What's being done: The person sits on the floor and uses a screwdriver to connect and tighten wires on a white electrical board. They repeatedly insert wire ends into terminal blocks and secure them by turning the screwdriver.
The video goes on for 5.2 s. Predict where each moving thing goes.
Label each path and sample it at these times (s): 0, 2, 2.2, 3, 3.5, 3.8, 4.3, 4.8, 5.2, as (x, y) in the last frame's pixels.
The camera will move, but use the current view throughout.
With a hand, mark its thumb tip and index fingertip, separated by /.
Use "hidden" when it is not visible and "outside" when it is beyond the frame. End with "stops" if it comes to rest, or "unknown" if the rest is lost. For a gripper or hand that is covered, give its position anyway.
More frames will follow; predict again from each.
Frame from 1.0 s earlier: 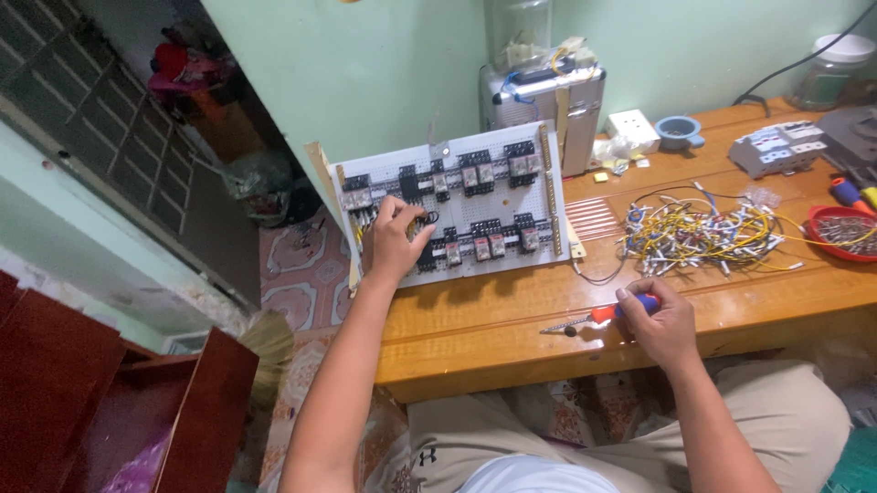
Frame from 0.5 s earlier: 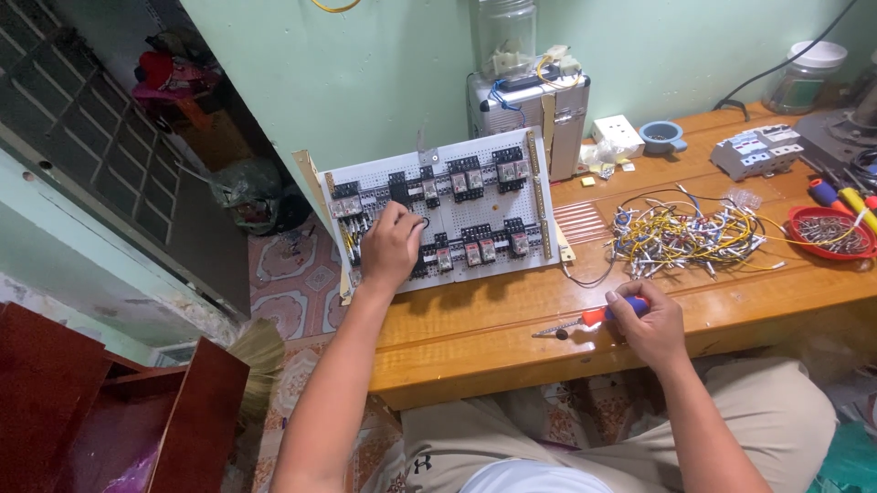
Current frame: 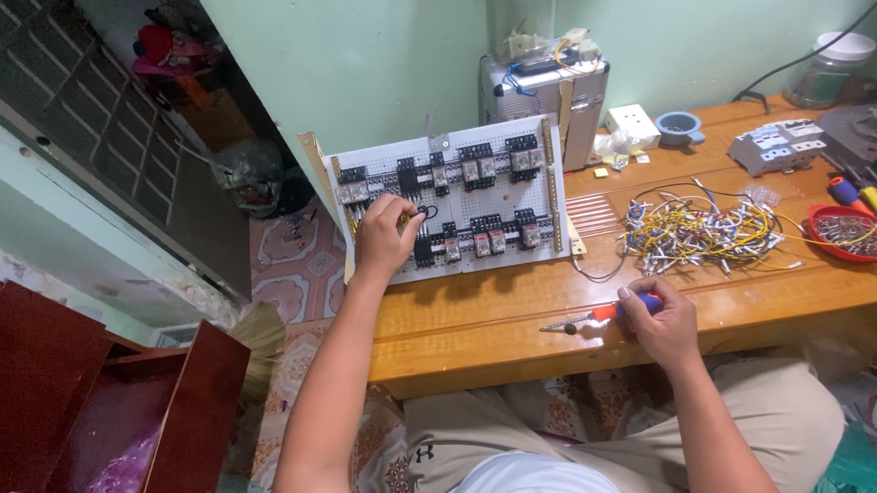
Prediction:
blue and orange screwdriver: (603, 314) hidden (598, 67) (437, 194) (422, 182) (416, 179) hidden hidden hidden
left hand: (421, 216)/(414, 215) (419, 211)/(424, 203) (421, 213)/(423, 204) (415, 215)/(414, 209) (413, 212)/(411, 205) (415, 213)/(408, 212) (411, 214)/(407, 222) (405, 220)/(408, 233) (414, 218)/(414, 228)

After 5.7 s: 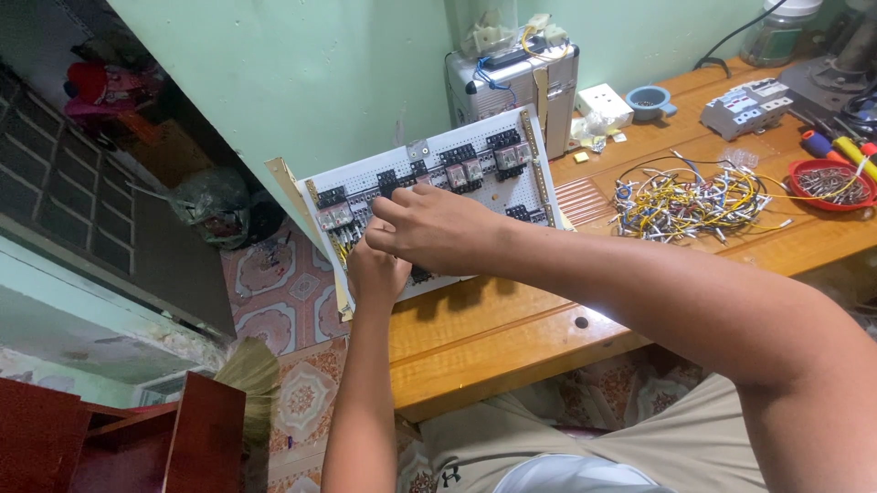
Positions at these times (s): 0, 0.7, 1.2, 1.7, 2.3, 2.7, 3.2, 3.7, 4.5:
blue and orange screwdriver: hidden hidden (389, 199) (391, 205) (391, 198) (389, 205) (432, 257) hidden hidden
left hand: (403, 235)/(403, 244) (403, 241)/(408, 244) (399, 242)/(406, 239) (394, 237)/(403, 223) (398, 236)/(398, 213) (396, 232)/(399, 225) (407, 227)/(402, 218) (409, 230)/(408, 220) (414, 236)/(413, 224)
right hand: (399, 239)/(378, 235) (399, 229)/(384, 223) (408, 220)/(389, 216) (404, 221)/(391, 212) (408, 224)/(388, 216) (411, 228)/(411, 224) (437, 264)/(443, 253) (433, 279)/(439, 266) (411, 314)/(394, 295)

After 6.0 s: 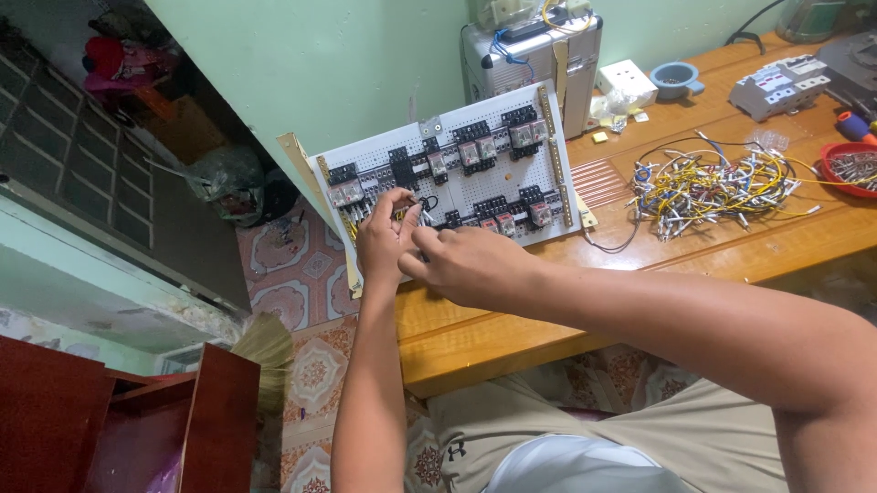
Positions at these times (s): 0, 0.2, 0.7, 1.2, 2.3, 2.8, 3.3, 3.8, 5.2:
blue and orange screwdriver: (419, 255) (423, 255) (422, 253) (423, 244) hidden (493, 260) (855, 289) outside (421, 179)
short yellow jumper wire: (401, 212) (403, 212) (403, 212) (403, 212) (404, 212) (403, 213) (621, 165) hidden hidden
left hand: (417, 206)/(410, 197) (419, 206)/(411, 197) (420, 206)/(410, 198) (421, 207)/(412, 197) (422, 206)/(412, 197) (416, 205)/(410, 196) (639, 168)/(641, 155) (723, 171)/(721, 146) (416, 205)/(409, 207)
right hand: (429, 278)/(416, 255) (435, 270)/(416, 255) (433, 273)/(419, 255) (430, 267)/(418, 248) (428, 268)/(416, 243) (502, 273)/(504, 260) outside outside (422, 185)/(424, 172)

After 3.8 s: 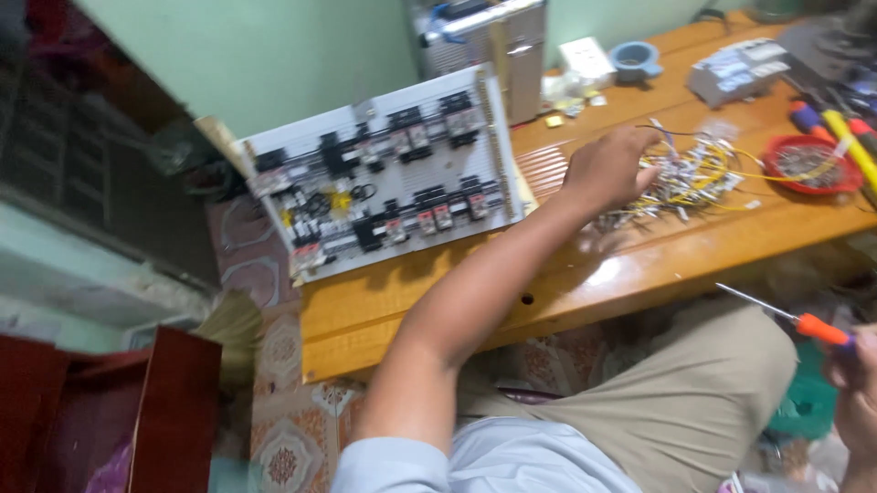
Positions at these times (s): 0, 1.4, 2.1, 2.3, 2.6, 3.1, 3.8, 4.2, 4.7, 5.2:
blue and orange screwdriver: (819, 330) (329, 178) hidden hidden hidden (299, 168) (299, 179) (297, 173) (310, 184) (342, 235)
left hand: (653, 170)/(654, 143) (341, 199)/(335, 201) (336, 202)/(338, 205) (335, 201)/(337, 205) (332, 205)/(335, 213) (327, 205)/(337, 217) (332, 207)/(333, 226) (331, 206)/(337, 220) (334, 207)/(342, 212) (345, 198)/(350, 194)
right hand: (857, 334)/(846, 342) (331, 184)/(331, 171) (290, 204)/(275, 205) (288, 215)/(278, 213) (306, 204)/(288, 200) (310, 193)/(296, 184) (306, 203)/(301, 191) (316, 195)/(299, 185) (315, 204)/(312, 197) (343, 242)/(354, 230)

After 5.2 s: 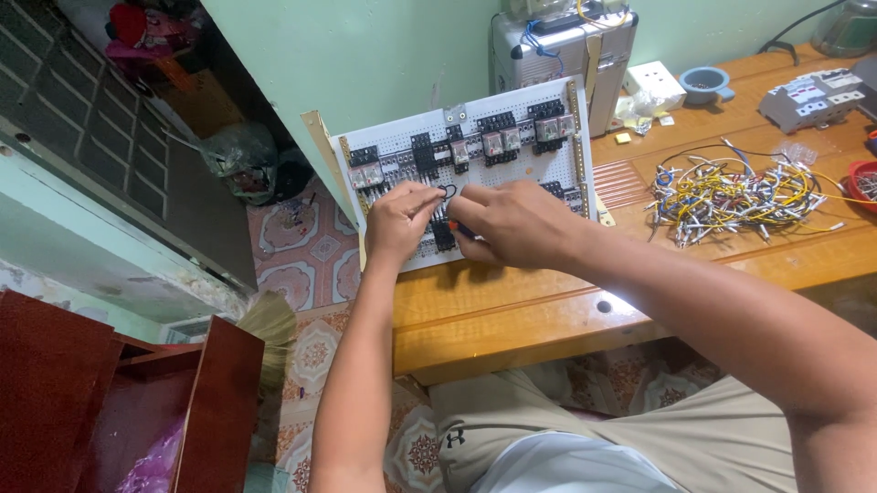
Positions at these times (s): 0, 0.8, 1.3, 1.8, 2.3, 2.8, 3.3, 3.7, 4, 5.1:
blue and orange screwdriver: (456, 226) (442, 218) (435, 244) (430, 251) (432, 243) (434, 236) (436, 228) hidden hidden (435, 233)
left hand: (441, 195)/(446, 192) (440, 197)/(446, 191) (444, 199)/(447, 192) (446, 201)/(452, 198) (447, 201)/(451, 197) (447, 192)/(452, 194) (430, 183)/(432, 179) stops
right hand: (457, 233)/(467, 222) (452, 240)/(455, 231) (434, 274)/(433, 249) (443, 276)/(420, 254) (442, 276)/(421, 251) (446, 280)/(428, 257) (441, 271)/(428, 237) (439, 269)/(421, 239) (439, 263)/(423, 242) (442, 271)/(424, 242)

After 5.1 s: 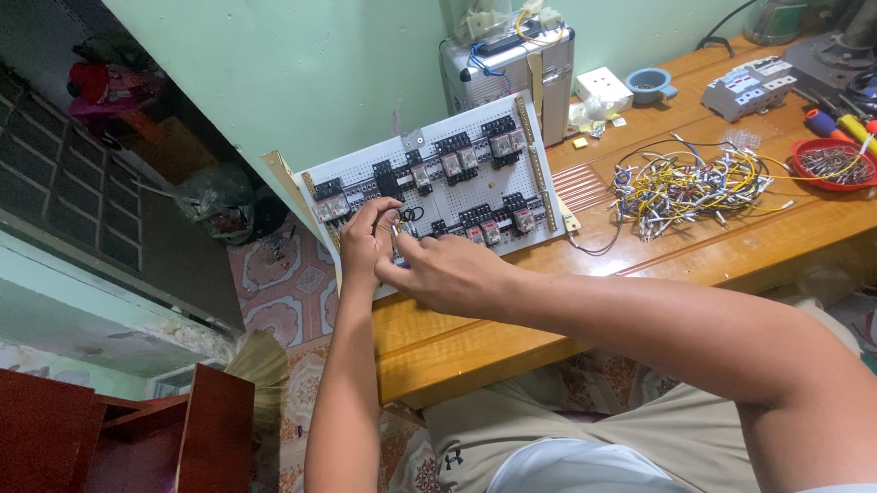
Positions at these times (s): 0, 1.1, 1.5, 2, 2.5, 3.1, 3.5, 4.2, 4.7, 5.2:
blue and orange screwdriver: (401, 257) (832, 342) outside outside (744, 331) (476, 212) (396, 191) hidden hidden hidden
short yellow jumper wire: (393, 227) (590, 208) (670, 163) hidden hidden hidden hidden hidden hidden hidden
left hand: (391, 205)/(398, 203) (593, 201)/(592, 203) (687, 164)/(690, 163) (599, 188)/(601, 171) (456, 159)/(455, 152) (387, 212)/(384, 205) (380, 218)/(382, 217) (379, 219)/(380, 219) (367, 220)/(381, 224) (367, 228)/(377, 230)
right hand: (413, 295)/(391, 268) (854, 341)/(863, 337) outside outside unknown

